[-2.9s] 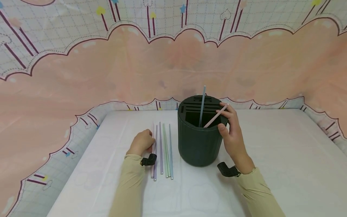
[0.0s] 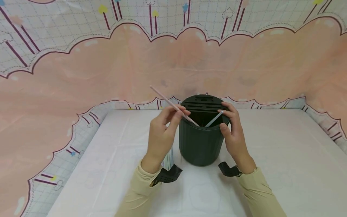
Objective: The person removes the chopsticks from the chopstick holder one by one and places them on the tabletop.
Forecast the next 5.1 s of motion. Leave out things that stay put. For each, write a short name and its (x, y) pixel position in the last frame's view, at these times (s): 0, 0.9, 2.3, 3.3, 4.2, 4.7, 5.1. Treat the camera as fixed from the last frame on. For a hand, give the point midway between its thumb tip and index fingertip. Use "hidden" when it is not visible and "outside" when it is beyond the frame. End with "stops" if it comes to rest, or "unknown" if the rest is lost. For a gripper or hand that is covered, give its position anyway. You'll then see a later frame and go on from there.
pink chopstick: (175, 106) (144, 100) (149, 150) stops
left hand: (180, 112) (146, 102) (146, 138) (160, 109) (203, 130) (203, 129) (201, 124)

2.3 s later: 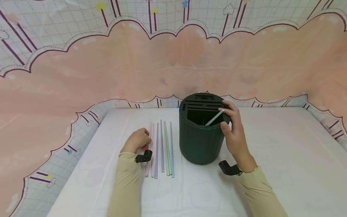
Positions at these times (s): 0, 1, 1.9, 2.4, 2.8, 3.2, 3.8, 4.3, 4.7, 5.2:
blue chopstick: (212, 121) (212, 121) (212, 121) (209, 121) (206, 117) (196, 117) (144, 105) (136, 98) (143, 98) (146, 115)
left hand: (146, 137) (160, 108) (203, 129) (204, 128) (201, 122) (195, 119) (152, 107) (138, 99) (142, 96) (143, 107)

